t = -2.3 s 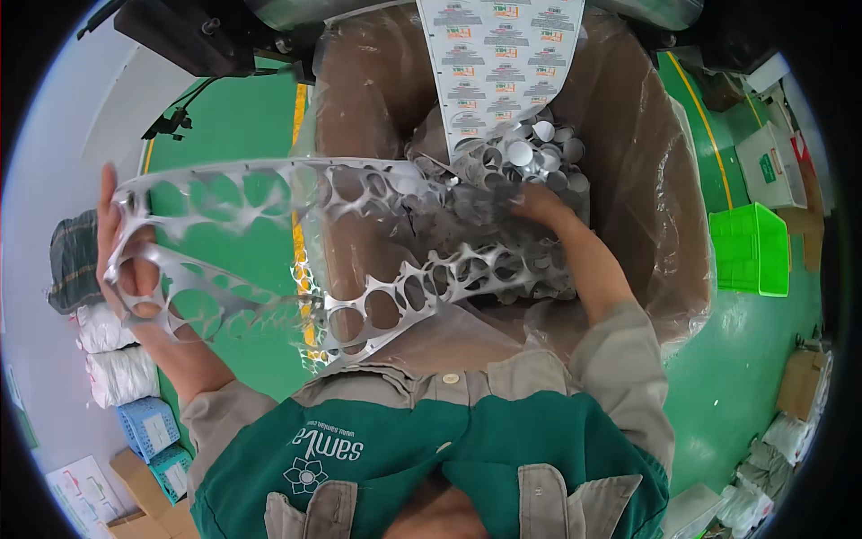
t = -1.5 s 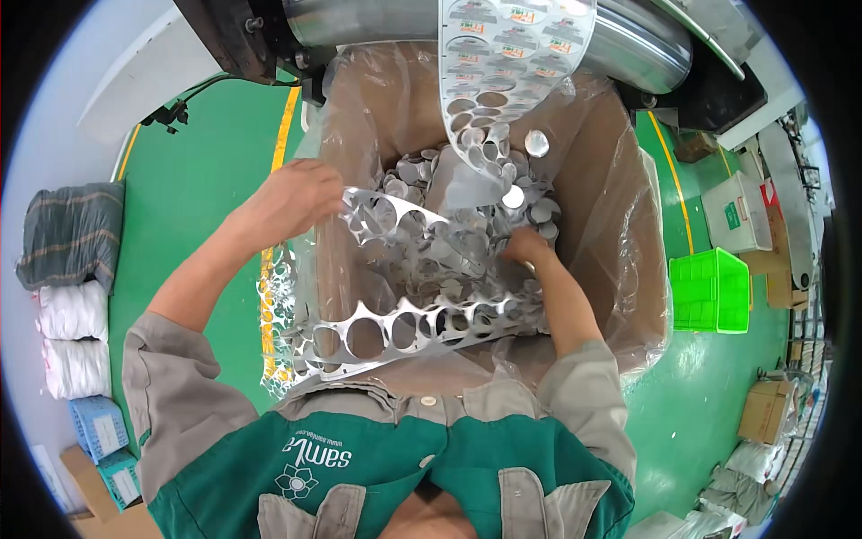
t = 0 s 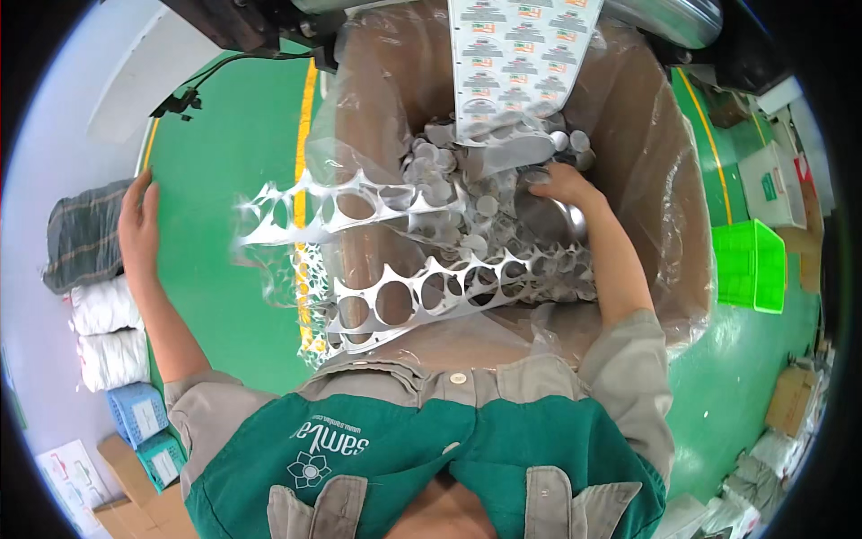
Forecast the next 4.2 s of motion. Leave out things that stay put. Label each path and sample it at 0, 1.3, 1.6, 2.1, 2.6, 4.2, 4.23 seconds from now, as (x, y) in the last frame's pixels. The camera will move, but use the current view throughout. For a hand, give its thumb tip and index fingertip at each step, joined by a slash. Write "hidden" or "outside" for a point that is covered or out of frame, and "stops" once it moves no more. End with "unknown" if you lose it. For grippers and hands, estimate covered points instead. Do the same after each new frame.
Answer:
stainless steel bowl: (547, 213) (545, 216) (522, 152) (533, 202) (549, 70) (501, 194) (498, 196)
long perforated silver foil strip: (347, 209) (344, 158) (341, 170) (293, 167) (375, 174) (278, 175) (278, 176)
left hand: (166, 199)/(156, 174) (196, 126)/(215, 105) (215, 113)/(246, 97) (116, 212)/(111, 191) (342, 213)/(316, 130) (114, 225)/(101, 190) (109, 231)/(95, 203)
right hand: (530, 193)/(542, 175) (534, 184)/(553, 169) (567, 118)/(551, 112) (538, 210)/(556, 195) (604, 109)/(575, 101) (530, 199)/(546, 180) (534, 209)/(549, 189)

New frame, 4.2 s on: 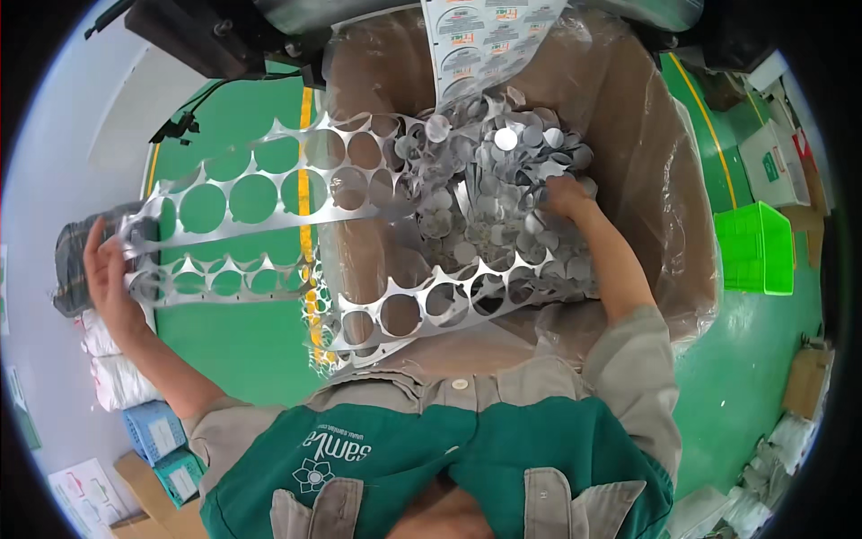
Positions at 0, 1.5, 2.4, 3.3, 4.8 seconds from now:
stainless steel bowl: (501, 199) (529, 77) (517, 228) (535, 222) (521, 206)
long perforated silver foil strip: (280, 191) (367, 207) (321, 235) (344, 209) (362, 186)
left hand: (120, 249)/(106, 222) (249, 214)/(250, 202) (159, 197)/(150, 213) (207, 270)/(201, 253) (201, 179)/(222, 174)
right hand: (537, 211)/(552, 190) (599, 93)/(568, 91) (513, 193)/(531, 188) (546, 224)/(552, 200) (544, 207)/(551, 188)

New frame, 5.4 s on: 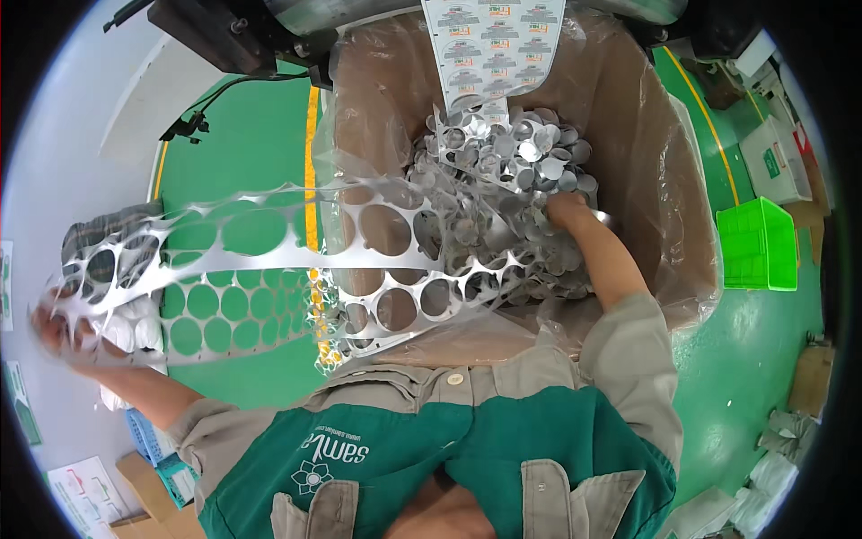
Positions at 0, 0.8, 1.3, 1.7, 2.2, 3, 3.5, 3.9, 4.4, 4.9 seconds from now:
stainless steel bowl: (555, 222) (471, 180) (482, 109) (551, 212) (461, 187) (501, 125) (535, 204) (460, 163) (505, 147) (545, 215)
long perforated silver foil strip: (296, 240) (329, 165) (375, 198) (419, 207) (283, 220) (422, 200) (461, 218) (319, 171) (378, 177) (306, 199)
left hand: (49, 300)/(51, 288) (212, 139)/(225, 95) (331, 190)/(341, 180) (343, 189)/(354, 176) (95, 216)/(99, 171) (388, 223)/(401, 195) (402, 217)/(414, 205) (229, 152)/(244, 109) (250, 177)/(277, 150) (100, 258)/(92, 239)
right hand: (557, 222)/(557, 211) (506, 160)/(506, 153) (576, 86)/(539, 69) (540, 230)/(550, 208) (495, 161)/(499, 151) (575, 102)/(553, 84) (523, 173)/(534, 161) (532, 115)/(511, 118) (551, 129)/(533, 109) (557, 212)/(561, 203)

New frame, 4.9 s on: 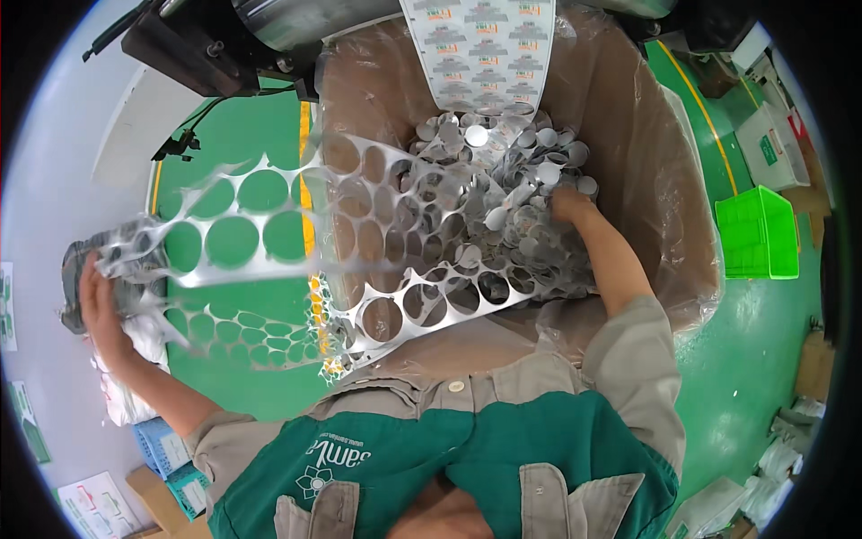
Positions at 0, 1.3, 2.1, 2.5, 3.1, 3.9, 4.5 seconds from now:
stainless steel bowl: (539, 216) (529, 75) (468, 198) (559, 224) (554, 243) (556, 205) (538, 236)
long perforated silver foil strip: (296, 218) (392, 175) (246, 226) (363, 217) (376, 186) (311, 206) (281, 190)
left hand: (99, 291)/(90, 272) (373, 226)/(384, 213) (63, 248)/(76, 205) (224, 231)/(207, 184) (376, 248)/(389, 220) (161, 226)/(164, 202) (96, 250)/(91, 218)
right hand: (551, 212)/(555, 202) (587, 95)/(554, 90) (510, 165)/(513, 151) (539, 199)/(537, 189) (527, 219)/(535, 199) (544, 190)/(549, 178) (536, 217)/(543, 199)

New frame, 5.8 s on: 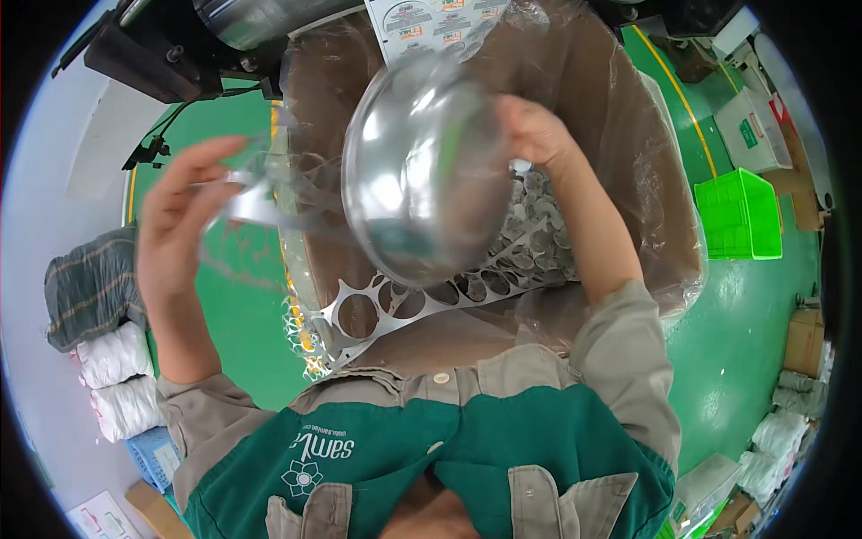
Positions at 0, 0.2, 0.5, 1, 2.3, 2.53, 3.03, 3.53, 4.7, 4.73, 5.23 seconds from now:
stainless steel bowl: (426, 168) (492, 208) (476, 143) (514, 208) (472, 182) (553, 202) (476, 194) (456, 129) (554, 212) (549, 212) (474, 201)
long perforated silver foil strip: (290, 205) (328, 217) (350, 197) (280, 214) (342, 205) (348, 221) (322, 181) (376, 190) (314, 167) (311, 169) (246, 218)
left hand: (226, 190)/(236, 146) (206, 209)/(219, 182) (212, 191)/(233, 172) (91, 303)/(82, 285) (215, 186)/(234, 162) (215, 202)/(232, 186) (108, 198)/(111, 171) (336, 248)/(343, 180) (151, 192)/(167, 176) (168, 193)/(183, 179) (39, 286)/(41, 254)
right hand: (493, 112)/(473, 114) (487, 175)/(503, 168) (504, 116)/(492, 105) (525, 204)/(530, 186) (494, 155)/(496, 146) (527, 197)/(523, 182) (458, 175)/(461, 148) (481, 96)/(477, 68) (513, 187)/(524, 171) (517, 191)/(527, 173) (483, 176)/(498, 150)

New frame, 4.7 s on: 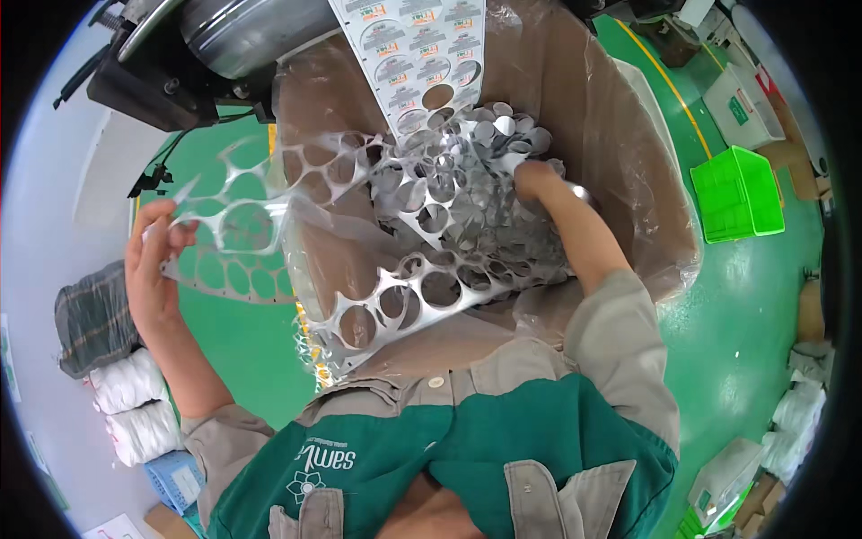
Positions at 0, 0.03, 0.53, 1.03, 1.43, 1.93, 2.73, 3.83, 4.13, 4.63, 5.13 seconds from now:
stainless steel bowl: (545, 209) (540, 209) (466, 207) (430, 104) (524, 215) (423, 203) (402, 150) (527, 222) (439, 144) (524, 217) (513, 227)
long perforated silver foil strip: (303, 189) (300, 191) (245, 242) (356, 263) (380, 264) (251, 253) (312, 218) (321, 181) (303, 214) (270, 261) (354, 257)
left hand: (154, 222)/(168, 207) (170, 222)/(183, 209) (51, 314)/(52, 285) (311, 265)/(303, 217) (350, 265)/(356, 235) (115, 253)/(112, 221) (269, 225)/(290, 174) (336, 231)/(338, 216) (289, 203)/(294, 195) (79, 353)/(84, 338) (356, 269)/(359, 221)
right hand: (502, 189)/(512, 172) (507, 193)/(515, 174) (471, 181)/(484, 155) (526, 65)/(482, 56) (506, 212)/(511, 200) (449, 164)/(451, 160) (465, 89)/(436, 81) (507, 208)/(512, 188) (452, 119)/(447, 100) (514, 203)/(525, 182) (500, 219)/(502, 198)

